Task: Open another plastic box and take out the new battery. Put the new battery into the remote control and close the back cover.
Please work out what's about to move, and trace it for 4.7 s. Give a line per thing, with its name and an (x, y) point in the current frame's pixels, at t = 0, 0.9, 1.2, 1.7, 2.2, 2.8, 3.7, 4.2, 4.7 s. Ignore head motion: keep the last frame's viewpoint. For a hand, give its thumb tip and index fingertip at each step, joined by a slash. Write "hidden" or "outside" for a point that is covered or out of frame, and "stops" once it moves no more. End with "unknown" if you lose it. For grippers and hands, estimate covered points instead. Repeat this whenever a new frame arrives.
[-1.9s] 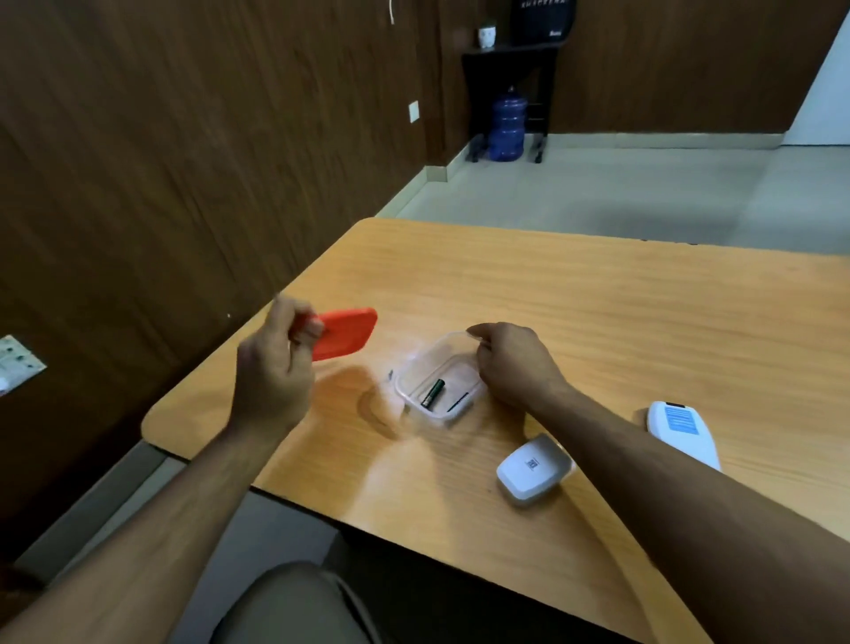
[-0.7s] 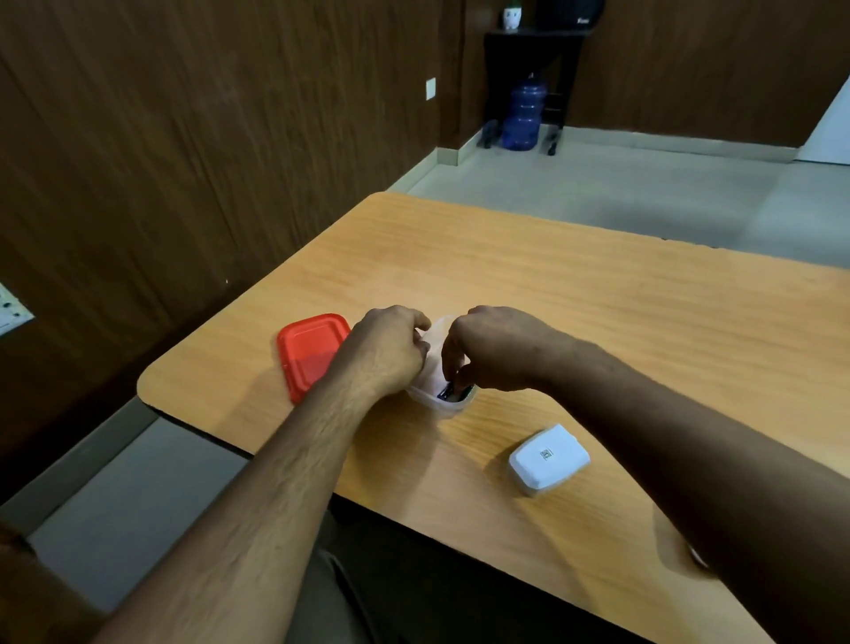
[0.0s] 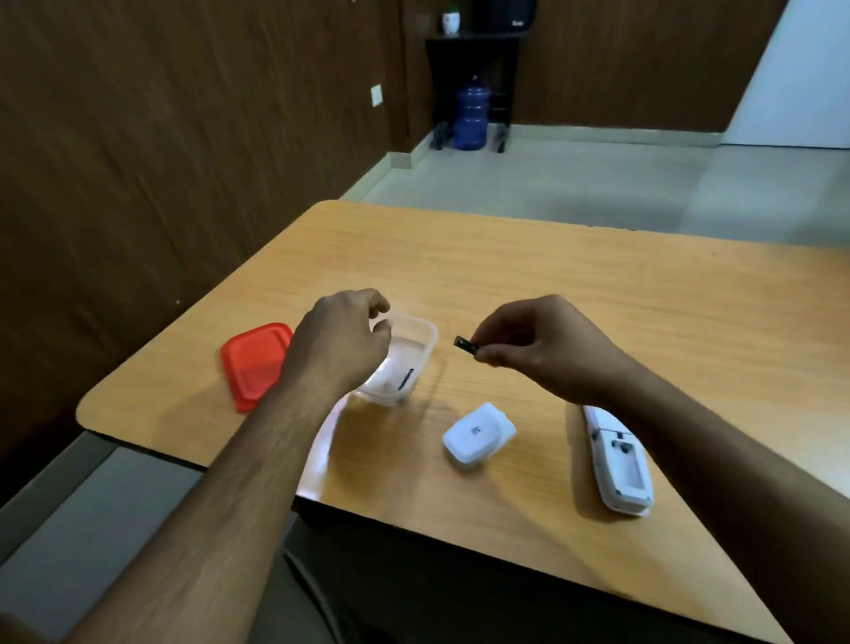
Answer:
green and black battery: (467, 347) (666, 421) (645, 437) (635, 442) (633, 453) (622, 461) stops
left hand: (388, 319)/(389, 305) (611, 410)/(621, 374) (606, 415)/(618, 374) (611, 431)/(615, 374) (608, 430)/(617, 375) (602, 425)/(609, 371) (604, 412)/(609, 373) (397, 349)/(388, 312) (411, 389)/(368, 313)
right hand: (479, 358)/(473, 351) (666, 436)/(653, 407) (632, 446)/(628, 428) (632, 450)/(643, 433) (622, 450)/(632, 435) (615, 458)/(610, 439) (662, 451)/(638, 444) (467, 351)/(451, 353) (389, 380)/(405, 357)

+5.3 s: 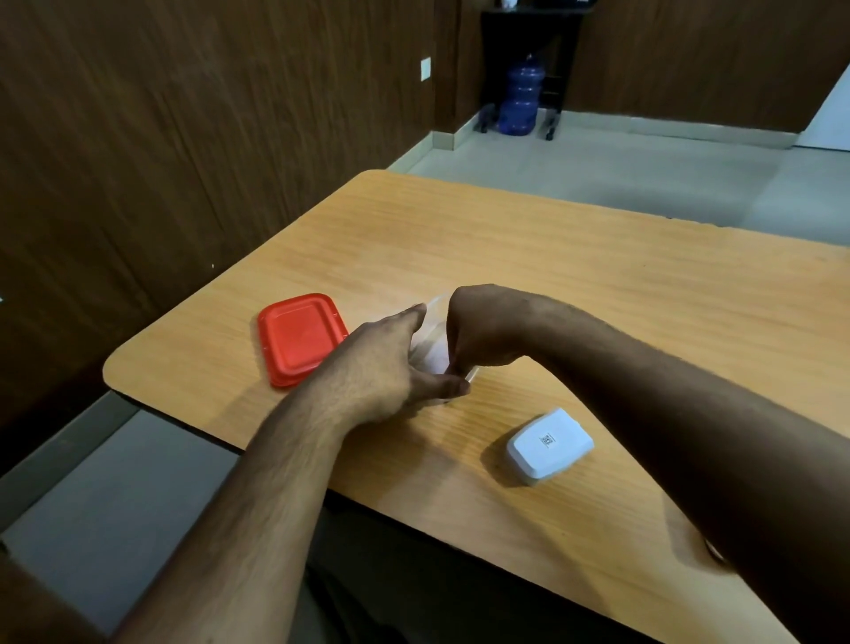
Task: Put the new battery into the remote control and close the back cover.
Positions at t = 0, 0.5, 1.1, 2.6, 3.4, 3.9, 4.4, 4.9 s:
small clear plastic box: (433, 351) (458, 342) stops
green and black battery: hidden (556, 324) (834, 472) (760, 505) (751, 507) (760, 512) stops
white remote back cover: (549, 445) (549, 445) (549, 445) (549, 445) (549, 445) (549, 445) (535, 460) (705, 443)
left hand: (471, 386)/(423, 294) (478, 386)/(435, 290) (723, 439)/(726, 384) (716, 443)/(721, 391) (709, 444)/(718, 395) (580, 398)/(610, 382) (569, 453)/(563, 428) (673, 381)/(661, 394)
right hand: (441, 381)/(466, 362) (551, 318)/(525, 329) outside/(842, 452) (774, 530)/(759, 521) (734, 506)/(760, 506) (757, 469)/(778, 491) (620, 449)/(617, 439) (694, 468)/(705, 440)

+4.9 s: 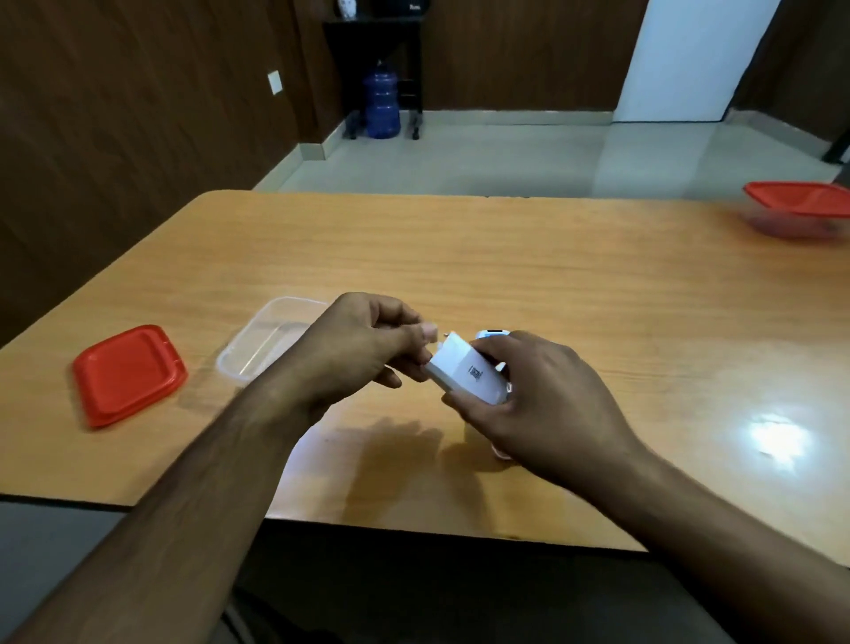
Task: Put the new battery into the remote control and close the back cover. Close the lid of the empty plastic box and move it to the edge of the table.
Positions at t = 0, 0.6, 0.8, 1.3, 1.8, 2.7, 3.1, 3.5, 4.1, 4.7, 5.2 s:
white remote control: (497, 356) (502, 395) (503, 393) (497, 373) (499, 367) (464, 350) (460, 357) (462, 366) (529, 361) (535, 391) (525, 385)
white remote back cover: (467, 370) (556, 378) (549, 384) (536, 397) (535, 398) (490, 389) (487, 395) (489, 402) hidden hidden hidden
left hand: (431, 328)/(430, 340) (464, 377)/(532, 337) (468, 382)/(518, 342) (454, 396)/(475, 338) (471, 322)/(480, 325) (409, 267)/(457, 276) (414, 280)/(450, 296) (412, 285)/(450, 305) (500, 327)/(497, 304) (504, 357)/(479, 351) (293, 304)/(289, 305)
right hand: (446, 391)/(467, 369) (544, 386)/(546, 377) (537, 392)/(537, 376) (523, 409)/(523, 383) (522, 416)/(532, 399) (491, 416)/(495, 352) (485, 418)/(486, 359) (482, 430)/(482, 361) (548, 380)/(529, 349) (565, 391)/(538, 372) (473, 341)/(462, 328)

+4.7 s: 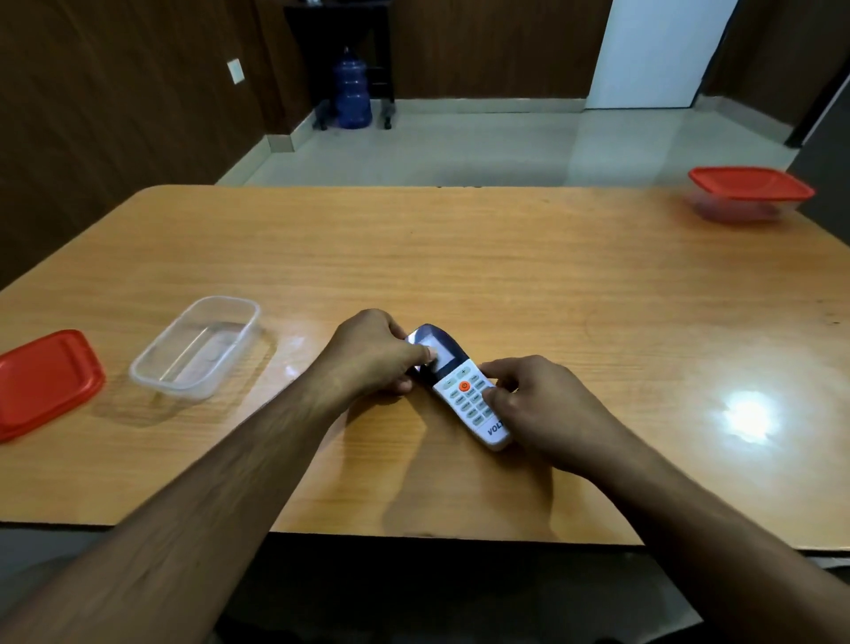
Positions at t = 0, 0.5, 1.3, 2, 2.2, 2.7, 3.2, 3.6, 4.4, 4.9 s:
small red plastic lid: (42, 382) (42, 382) (30, 365) (192, 320) (225, 324) (216, 340) (197, 347) (197, 348) (192, 305) (145, 328)
small clear plastic box: (197, 347) (197, 347) (200, 348) (151, 365) (151, 365) (173, 368) (155, 365) (161, 363) (167, 321) (122, 345)
left hand: (434, 351)/(411, 345) (200, 304)/(197, 305) (48, 379)/(33, 376) (179, 238)/(200, 240) (168, 257)/(182, 262) (180, 307)/(188, 334) (156, 266)/(177, 301) (145, 264)/(163, 296) (90, 277)/(131, 320) (21, 319)/(31, 329)
right hand: (491, 384)/(469, 365) (389, 336)/(383, 323) (226, 334)/(256, 315) (206, 278)/(199, 287) (241, 300)/(247, 299) (216, 315)/(236, 312) (188, 314)/(206, 308) (191, 295)/(193, 315) (117, 359)/(168, 340) (132, 295)/(136, 316)

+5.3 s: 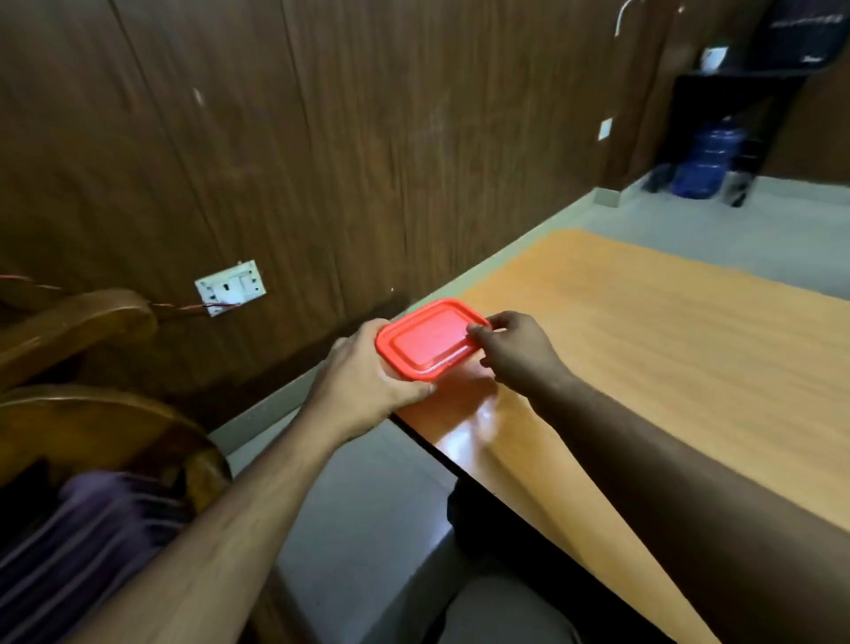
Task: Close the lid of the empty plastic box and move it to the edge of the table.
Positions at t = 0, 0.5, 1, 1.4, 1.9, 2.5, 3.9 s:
small red plastic lid: (430, 339) (415, 343) (413, 343) (401, 331) (401, 331) (401, 331) hidden
small clear plastic box: (432, 352) (414, 360) (413, 359) (398, 354) (398, 354) (398, 354) hidden
left hand: (438, 387)/(394, 319) (413, 385)/(370, 334) (414, 385)/(354, 319) (582, 392)/(539, 326) outside outside outside
right hand: (471, 320)/(477, 327) (438, 327)/(455, 324) (452, 317)/(471, 317) (678, 387)/(666, 388) outside outside outside

